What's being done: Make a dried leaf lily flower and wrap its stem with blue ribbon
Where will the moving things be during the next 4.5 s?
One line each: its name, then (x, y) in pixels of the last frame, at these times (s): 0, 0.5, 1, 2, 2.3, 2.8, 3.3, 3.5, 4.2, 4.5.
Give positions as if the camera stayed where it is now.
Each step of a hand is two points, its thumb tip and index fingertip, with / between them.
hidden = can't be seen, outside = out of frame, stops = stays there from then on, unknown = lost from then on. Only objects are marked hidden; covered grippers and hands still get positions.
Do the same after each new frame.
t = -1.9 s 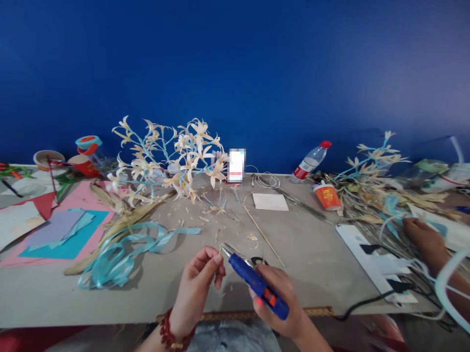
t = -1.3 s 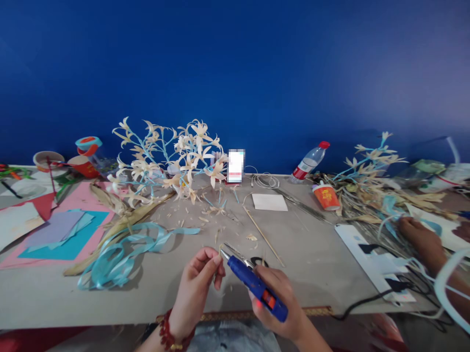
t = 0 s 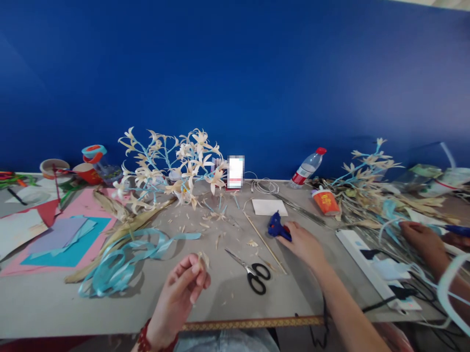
thin lily stem with stamen: (200, 262) (191, 259) (184, 259) (188, 258) (191, 253) (215, 261) (220, 266) (222, 264) (223, 268) (222, 268)
dried leaf petal: hidden hidden hidden (208, 226) (211, 244) (223, 268) (231, 266) (237, 261) (229, 262) (229, 262)
left hand: (200, 262)/(200, 274) (192, 258)/(190, 273) (184, 258)/(184, 270) (188, 256)/(188, 267) (191, 251)/(192, 255) (215, 260)/(214, 263) (222, 264)/(220, 269) (223, 263)/(221, 269) (225, 267)/(222, 276) (225, 268)/(222, 276)
right hand: (281, 236)/(285, 231) (210, 227)/(209, 225) (210, 225)/(209, 224) (213, 230)/(209, 230) (213, 249)/(216, 251) (229, 273)/(231, 271) (232, 268)/(228, 269) (234, 260)/(234, 263) (233, 262)/(229, 263) (232, 261)/(228, 263)

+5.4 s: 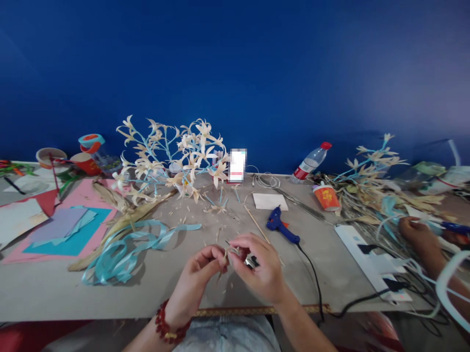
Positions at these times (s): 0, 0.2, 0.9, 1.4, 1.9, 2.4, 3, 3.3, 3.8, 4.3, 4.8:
blue hot glue gun: (280, 225) (280, 225) (280, 225) (280, 225) (280, 225) (278, 223) (299, 211) (283, 246) (255, 275) stops
thin lily stem with stamen: (224, 260) (223, 260) (222, 256) (221, 257) (219, 255) (217, 252) (216, 250) stops
dried leaf petal: (233, 250) (232, 251) (231, 251) (226, 244) (222, 240) (217, 239) (216, 237) stops
left hand: (227, 258)/(224, 266) (227, 258)/(224, 267) (220, 257)/(222, 262) (217, 257)/(219, 260) (217, 254)/(217, 257) (215, 253)/(213, 256) (214, 251)/(213, 254) (216, 245)/(214, 250) (216, 247)/(215, 252) stops
right hand: (233, 253)/(229, 247) (233, 253)/(229, 247) (241, 252)/(237, 243) (233, 254)/(231, 255) (234, 257)/(232, 260) (280, 230)/(280, 221) (296, 213)/(290, 215) (272, 251)/(266, 249) (250, 282)/(246, 269) (250, 280)/(249, 271) (251, 279)/(250, 272)

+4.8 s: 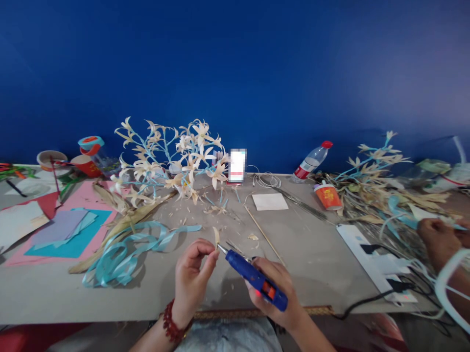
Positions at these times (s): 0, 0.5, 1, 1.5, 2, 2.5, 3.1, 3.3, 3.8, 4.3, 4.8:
blue hot glue gun: (256, 280) (255, 283) (256, 284) (256, 285) (255, 286) (274, 223) stops
thin lily stem with stamen: (217, 250) (216, 251) (216, 253) (215, 253) (216, 253) (194, 253) (196, 246) (193, 248) (193, 243) (192, 242) (215, 249)
dried leaf petal: (216, 236) (215, 235) (215, 237) (214, 237) (215, 238) (195, 239) (194, 232) (192, 234) (192, 229) (192, 230) (215, 234)
dried leaf petal: hidden hidden hidden hidden hidden hidden hidden hidden hidden (207, 217) (230, 257)
left hand: (215, 251)/(215, 255) (215, 252)/(215, 256) (214, 253)/(214, 258) (215, 254)/(214, 259) (216, 255)/(214, 260) (196, 256)/(194, 259) (196, 248)/(194, 250) (194, 249)/(192, 251) (193, 244)/(192, 247) (193, 245)/(192, 248) (215, 249)/(213, 254)
right hand: (252, 282)/(250, 275) (253, 285)/(252, 277) (253, 285)/(252, 275) (253, 287)/(251, 279) (252, 288)/(251, 278) (271, 229)/(276, 228) (214, 217)/(213, 213) (205, 213)/(205, 212) (209, 215)/(207, 214) (207, 219)/(205, 221) (231, 257)/(230, 251)

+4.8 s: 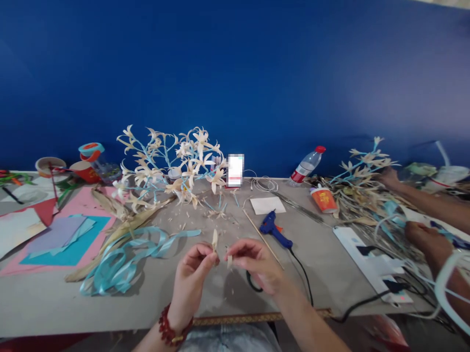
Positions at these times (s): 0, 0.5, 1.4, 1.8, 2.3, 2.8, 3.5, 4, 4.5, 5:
thin lily stem with stamen: (214, 252) (219, 253) (224, 256) (225, 257) (225, 257) (225, 258) (226, 262) (227, 263) stops
dried leaf petal: (215, 238) (220, 238) (226, 240) (226, 240) (226, 240) (225, 241) (228, 245) stops
dried leaf petal: (230, 260) (237, 253) (232, 249) (232, 248) (231, 249) (232, 250) (234, 257) (235, 258) (235, 258) (236, 262)
left hand: (215, 253)/(213, 258) (220, 254)/(218, 261) (225, 256)/(223, 264) (226, 255)/(224, 263) (226, 256)/(224, 264) (225, 257)/(223, 265) (227, 262)/(226, 269) (228, 264)/(226, 270) stops
right hand: (230, 259)/(230, 254) (238, 253)/(236, 249) (232, 252)/(229, 251) (232, 249)/(230, 251) (232, 249)/(230, 251) (232, 251)/(232, 248) (235, 257)/(235, 257) (234, 258)/(236, 260) (230, 259)/(235, 262) (230, 260)/(232, 266)

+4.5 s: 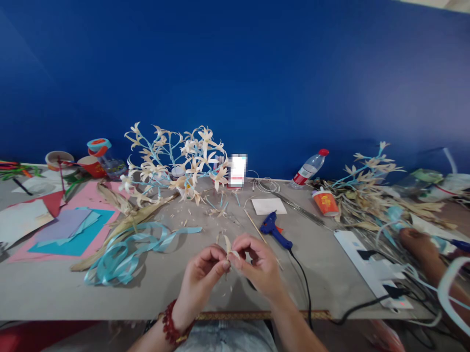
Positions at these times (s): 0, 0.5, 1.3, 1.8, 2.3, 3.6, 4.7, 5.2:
blue hot glue gun: (273, 230) (273, 230) (273, 230) (273, 230) (273, 230) (277, 224) (255, 280) (255, 280)
thin lily stem with stamen: (227, 260) (226, 262) (218, 262) (218, 258) (180, 233) (211, 250) (218, 250) (219, 251)
dried leaf petal: (228, 243) (228, 244) (209, 244) (210, 246) (175, 229) (203, 242) (210, 236) (210, 236)
dried leaf petal: (235, 254) (236, 258) (225, 241) (226, 247) (185, 223) (218, 239) (225, 235) (227, 235)
left hand: (228, 261)/(226, 267) (229, 261)/(227, 268) (220, 258)/(218, 264) (219, 257)/(219, 263) (182, 237)/(182, 241) (210, 249)/(210, 255) (218, 247)/(218, 251) (219, 248)/(218, 252)
right hand: (231, 255)/(235, 258) (230, 256)/(232, 262) (248, 243)/(243, 249) (253, 244)/(253, 252) unknown

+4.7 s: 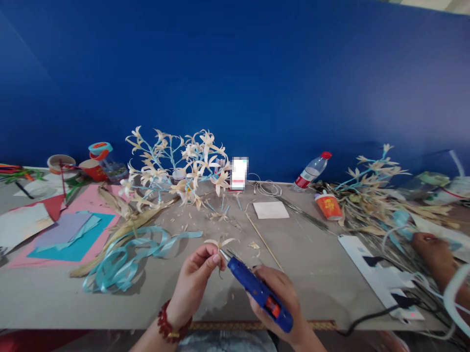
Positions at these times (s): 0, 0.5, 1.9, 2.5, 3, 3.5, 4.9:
blue hot glue gun: (258, 291) (258, 291) (267, 282) (273, 233) stops
thin lily stem with stamen: (220, 257) (220, 258) (218, 257) (184, 253) (186, 264) (191, 254) (228, 262)
dried leaf petal: (211, 242) (211, 242) (208, 241) (175, 241) (175, 251) (182, 242) (221, 240)
dried leaf petal: (227, 242) (228, 241) (226, 241) (188, 237) (194, 249) (198, 239) (237, 242)
dried leaf petal: hidden hidden hidden hidden hidden (221, 217) (240, 266)
left hand: (219, 254)/(219, 258) (220, 255)/(219, 259) (216, 254)/(216, 262) (183, 250)/(183, 256) (184, 259)/(185, 270) (190, 251)/(191, 259) (229, 257)/(227, 261)
right hand: (254, 292)/(252, 283) (253, 292)/(252, 282) (262, 283)/(260, 270) (279, 241)/(279, 231) (212, 221)/(212, 219) (219, 214)/(220, 219) (238, 261)/(235, 262)

